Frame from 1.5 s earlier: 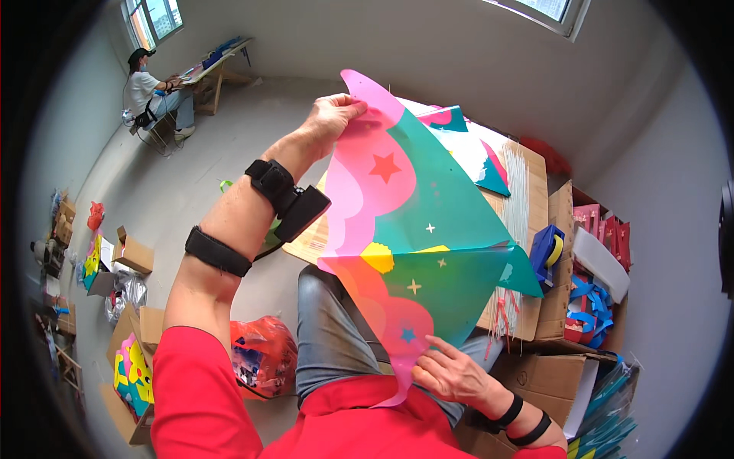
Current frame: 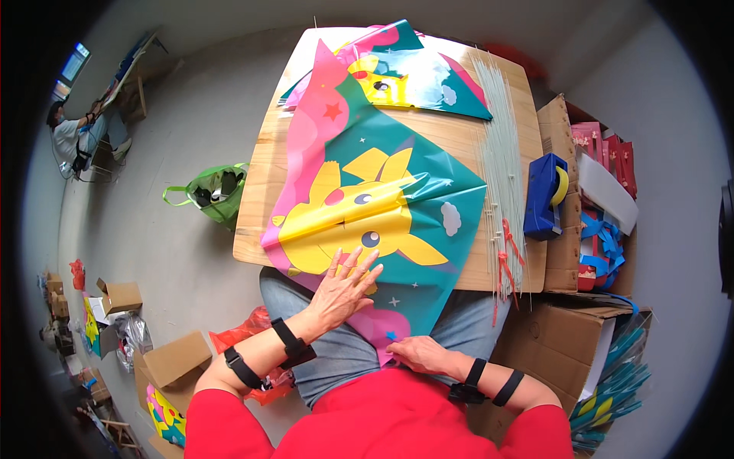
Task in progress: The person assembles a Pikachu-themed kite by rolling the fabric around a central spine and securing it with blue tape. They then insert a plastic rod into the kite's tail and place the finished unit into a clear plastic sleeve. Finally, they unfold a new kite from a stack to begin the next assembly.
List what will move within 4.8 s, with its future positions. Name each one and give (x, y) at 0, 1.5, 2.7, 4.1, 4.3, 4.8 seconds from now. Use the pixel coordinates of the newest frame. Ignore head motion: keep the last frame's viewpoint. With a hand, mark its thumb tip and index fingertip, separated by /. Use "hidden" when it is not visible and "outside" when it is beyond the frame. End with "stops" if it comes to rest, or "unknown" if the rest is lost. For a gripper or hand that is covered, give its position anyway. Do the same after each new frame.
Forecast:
left hand: (371, 301)/(380, 268) (338, 259)/(312, 220) (373, 259)/(361, 219) (328, 271)/(291, 245) (278, 289)/(253, 262) (280, 273)/(276, 270)
right hand: (398, 360)/(390, 352) (365, 260)/(378, 224) (463, 227)/(475, 214) (329, 257)/(324, 226) (342, 249)/(335, 219) unknown

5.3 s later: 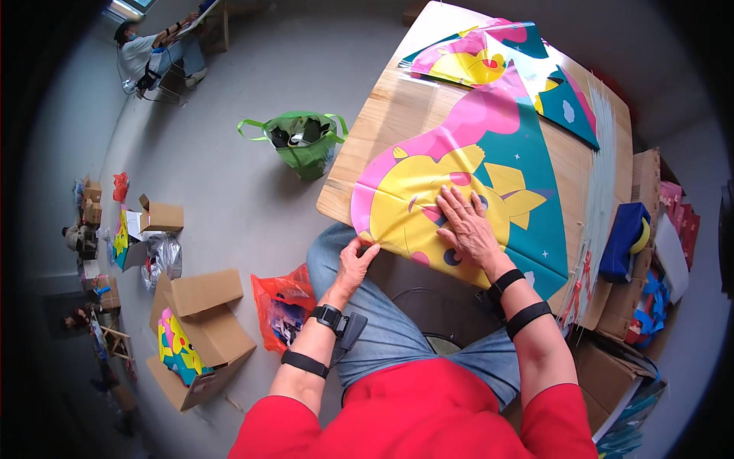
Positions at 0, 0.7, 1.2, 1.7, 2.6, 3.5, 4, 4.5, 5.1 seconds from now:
thin white plastic rod: hidden hidden hidden hidden hidden (576, 268) (578, 274) (519, 350) (557, 354)
left hand: (377, 246)/(376, 241) (371, 262)/(376, 255) (427, 220)/(418, 184) (410, 223)/(392, 181) (463, 270)/(480, 241) unknown
right hand: (438, 232)/(440, 197) (442, 231)/(443, 195) (424, 224)/(431, 192) (525, 245)/(546, 217) (584, 305)/(585, 306) (564, 313)/(564, 315) (558, 326)/(557, 330) (488, 432)/(488, 432) (507, 414)/(505, 407)

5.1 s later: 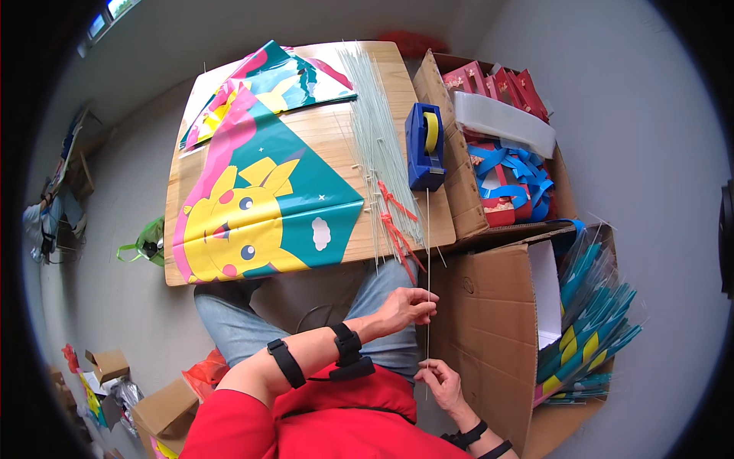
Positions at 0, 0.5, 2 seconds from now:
left hand: (434, 304)/(436, 302) (428, 304)/(430, 303) (418, 316)/(420, 313)
right hand: (424, 371)/(420, 366) (420, 339)/(417, 337) (414, 330)/(409, 329)

